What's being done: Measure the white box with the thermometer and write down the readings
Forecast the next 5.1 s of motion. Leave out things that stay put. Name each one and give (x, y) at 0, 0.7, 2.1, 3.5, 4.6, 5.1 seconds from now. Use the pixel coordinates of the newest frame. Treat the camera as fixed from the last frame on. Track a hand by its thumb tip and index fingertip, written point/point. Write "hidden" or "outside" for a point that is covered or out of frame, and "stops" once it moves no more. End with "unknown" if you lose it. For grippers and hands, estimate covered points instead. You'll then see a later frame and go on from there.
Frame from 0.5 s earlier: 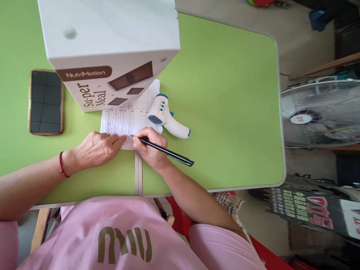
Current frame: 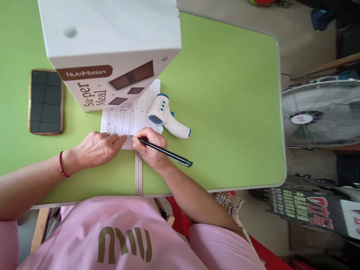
white NutriMotion box: (111, 56) (111, 56) (111, 56) (111, 56) (118, 72) (121, 79)
white and blue infrared thermometer: (167, 118) (167, 118) (167, 118) (167, 118) (157, 114) (180, 136)
black pen: (163, 150) (163, 150) (165, 150) (177, 151) (124, 147) (124, 147)
right hand: (134, 137)/(136, 142) (135, 137)/(137, 142) (136, 137)/(138, 142) (146, 132)/(147, 136) (151, 126)/(160, 107) (151, 153)/(151, 133)

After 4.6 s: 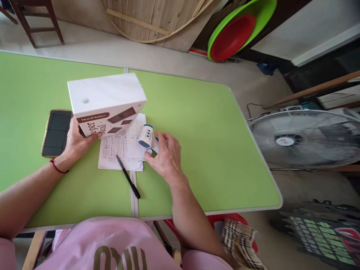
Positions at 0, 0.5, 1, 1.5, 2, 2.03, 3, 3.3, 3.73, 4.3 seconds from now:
white NutriMotion box: (116, 110) (119, 115) (121, 117) (121, 118) (121, 117) (120, 117) (111, 99) (79, 82) (83, 83) (82, 82)
white and blue infrared thermometer: (150, 140) (163, 156) (133, 161) (134, 162) (133, 161) (132, 161) (141, 149) (158, 131) (158, 136) (158, 136)
black pen: (128, 177) (128, 177) (128, 177) (128, 177) (128, 177) (128, 177) (128, 177) (128, 177) (128, 177) (147, 159)
right hand: (147, 149)/(152, 134) (144, 172)/(143, 154) (124, 175)/(127, 172) (125, 175)/(127, 172) (125, 174)/(127, 170) (125, 174)/(127, 170) (135, 162)/(135, 152) (154, 140)/(162, 129) (138, 153)/(141, 149) (144, 157)/(142, 144)

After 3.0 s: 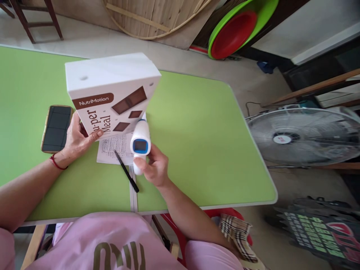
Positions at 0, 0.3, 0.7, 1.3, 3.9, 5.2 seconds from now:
white NutriMotion box: (111, 94) (79, 75) (84, 77) (82, 75) (129, 98) (129, 98)
white and blue infrared thermometer: (141, 144) (158, 127) (157, 133) stops
black pen: (127, 172) (127, 172) (127, 172) (147, 154) (139, 169) (156, 146)
stack of handwritten paper sheets: (119, 145) (119, 145) (119, 145) (119, 145) (120, 164) (123, 177)
left hand: (105, 131)/(91, 113) (93, 119)/(80, 105) (94, 120)/(81, 106) (93, 120)/(78, 104) (134, 190)/(139, 184) (128, 187)/(129, 154)
right hand: (134, 157)/(135, 148) (154, 136)/(162, 126) (137, 149)/(141, 145) (144, 152)/(142, 140) (128, 161)/(129, 158) (131, 143)/(134, 142)

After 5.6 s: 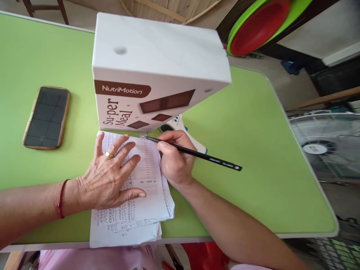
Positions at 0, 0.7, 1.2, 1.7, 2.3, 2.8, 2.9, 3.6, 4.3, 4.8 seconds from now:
black pen: (192, 152) (186, 152) (181, 153) (179, 153) (174, 152) (173, 152) (173, 152) (174, 151) stops
left hand: (150, 196)/(138, 159) (136, 177)/(138, 156) (134, 180)/(137, 157) (134, 180)/(137, 156) unknown
right hand: (159, 142)/(159, 142) (158, 141)/(155, 140) (146, 143)/(148, 142) (147, 140)/(148, 144) (142, 141)/(143, 144) (142, 140)/(144, 145) (142, 140)/(144, 145) (143, 140)/(145, 144) stops

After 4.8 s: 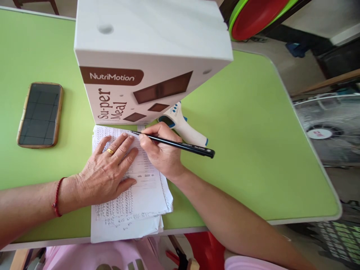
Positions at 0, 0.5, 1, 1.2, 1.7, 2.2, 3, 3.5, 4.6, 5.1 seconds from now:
white NutriMotion box: (147, 60) (147, 60) (147, 60) (147, 60) (147, 60) (147, 60) (147, 60) hidden (154, 45) (144, 88)
white and blue infrared thermometer: (181, 124) (181, 124) (181, 124) (181, 124) (181, 124) (181, 124) (181, 124) (181, 124) (166, 158) (154, 162)
black pen: (174, 143) (175, 143) (178, 142) (177, 142) (177, 143) (177, 142) (181, 144) (136, 174) (133, 181) (133, 181)
right hand: (142, 134)/(143, 138) (143, 134)/(145, 139) (145, 133)/(148, 138) (144, 133)/(147, 138) (144, 133)/(146, 138) (144, 133)/(146, 138) (149, 133)/(148, 135) (131, 161)/(118, 163) (143, 183)/(148, 172) (136, 174)/(140, 173)

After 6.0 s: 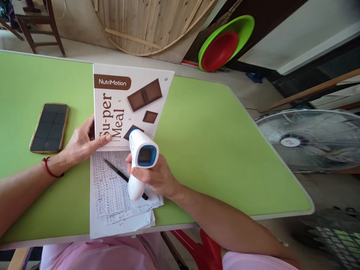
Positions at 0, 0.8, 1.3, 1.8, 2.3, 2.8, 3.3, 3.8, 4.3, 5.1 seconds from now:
white NutriMotion box: (129, 106) (125, 101) (115, 90) (123, 92) (125, 90) stops
white and blue infrared thermometer: (141, 160) (150, 157) (165, 137) (164, 138) (169, 141) stops
black pen: (125, 178) (125, 178) (125, 178) (125, 178) (149, 164) (162, 155) (157, 153) stops
left hand: (115, 137)/(107, 123) (113, 135)/(104, 118) (107, 128)/(97, 109) (107, 124)/(101, 109) (116, 146)/(120, 144) (122, 174)/(121, 155) stops
right hand: (126, 171)/(138, 173) (136, 169)/(144, 168) (162, 149)/(174, 149) (156, 145)/(168, 141) (144, 160)/(130, 160) (145, 142)/(133, 143) (132, 145)/(134, 145) stops

